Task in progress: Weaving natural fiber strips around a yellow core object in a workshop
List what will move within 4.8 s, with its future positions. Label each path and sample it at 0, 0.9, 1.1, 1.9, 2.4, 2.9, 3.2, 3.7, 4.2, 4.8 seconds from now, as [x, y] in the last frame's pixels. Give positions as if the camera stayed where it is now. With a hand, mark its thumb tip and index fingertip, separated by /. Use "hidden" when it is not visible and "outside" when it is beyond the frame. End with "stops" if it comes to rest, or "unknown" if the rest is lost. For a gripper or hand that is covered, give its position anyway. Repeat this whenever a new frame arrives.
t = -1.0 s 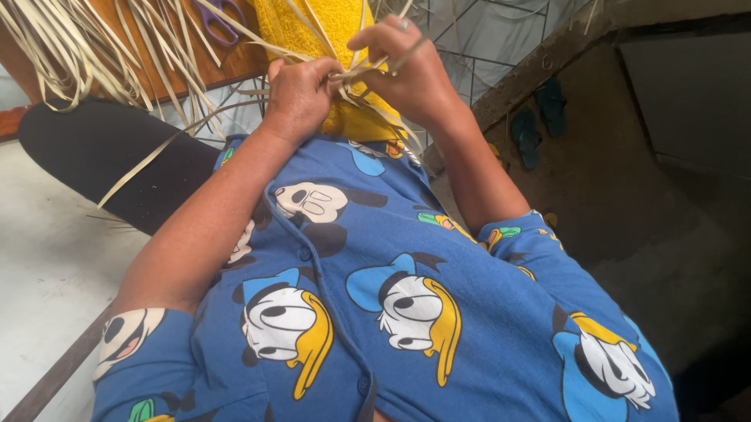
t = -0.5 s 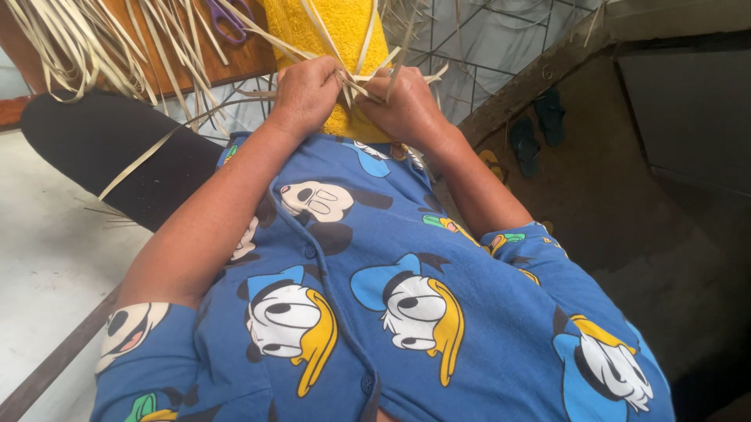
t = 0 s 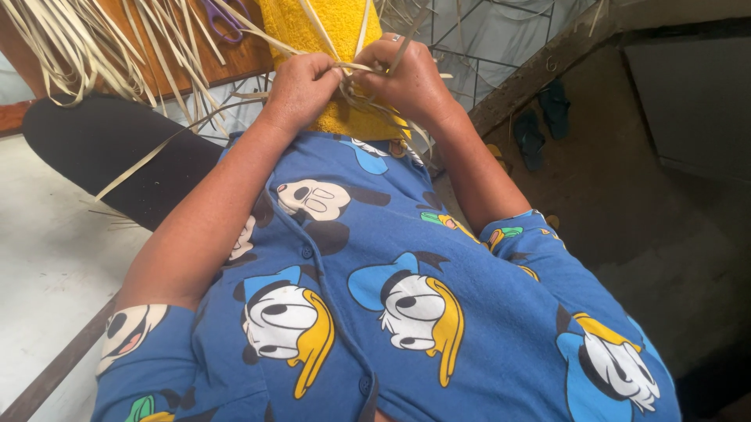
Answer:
woven knot of pale fiber strips: [347, 73] [344, 81] [346, 80] [339, 81] [343, 83] [344, 85] [343, 88] [339, 88] [343, 78] [343, 83]
left hand: [334, 74]/[332, 87] [335, 83]/[335, 79] [334, 85]/[336, 82] [330, 94]/[339, 84] [334, 94]/[343, 84] [335, 94]/[343, 81] [335, 94]/[336, 90] [328, 97]/[335, 87] [332, 79]/[340, 77] [331, 81]/[338, 77]
right hand: [362, 80]/[362, 69] [470, 19]/[411, 27] [363, 70]/[358, 57] [345, 76]/[348, 70] [347, 77]/[340, 66] [338, 71]/[343, 59] [336, 78]/[330, 67] [337, 82]/[321, 74] [359, 52]/[351, 41] [360, 93]/[355, 88]

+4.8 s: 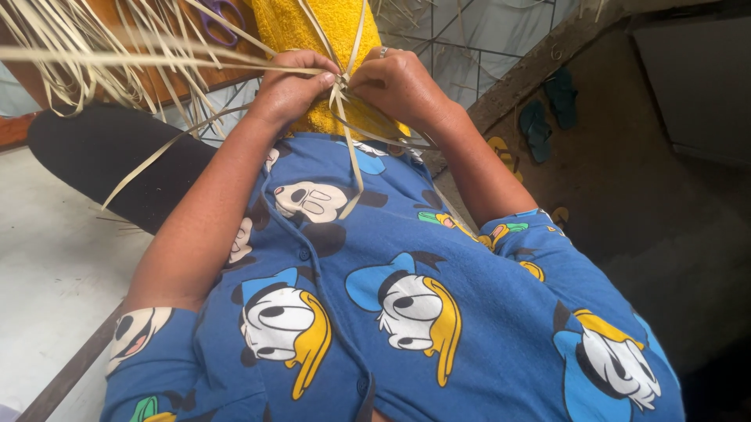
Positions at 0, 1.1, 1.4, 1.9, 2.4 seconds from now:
left hand: [330, 80]/[336, 76] [340, 92]/[335, 82] [333, 92]/[333, 82] [335, 82]/[340, 74] [331, 64]/[333, 86]
right hand: [359, 92]/[354, 87] [316, 77]/[310, 68] [313, 75]/[316, 69] [374, 79]/[370, 75] [346, 78]/[353, 69]

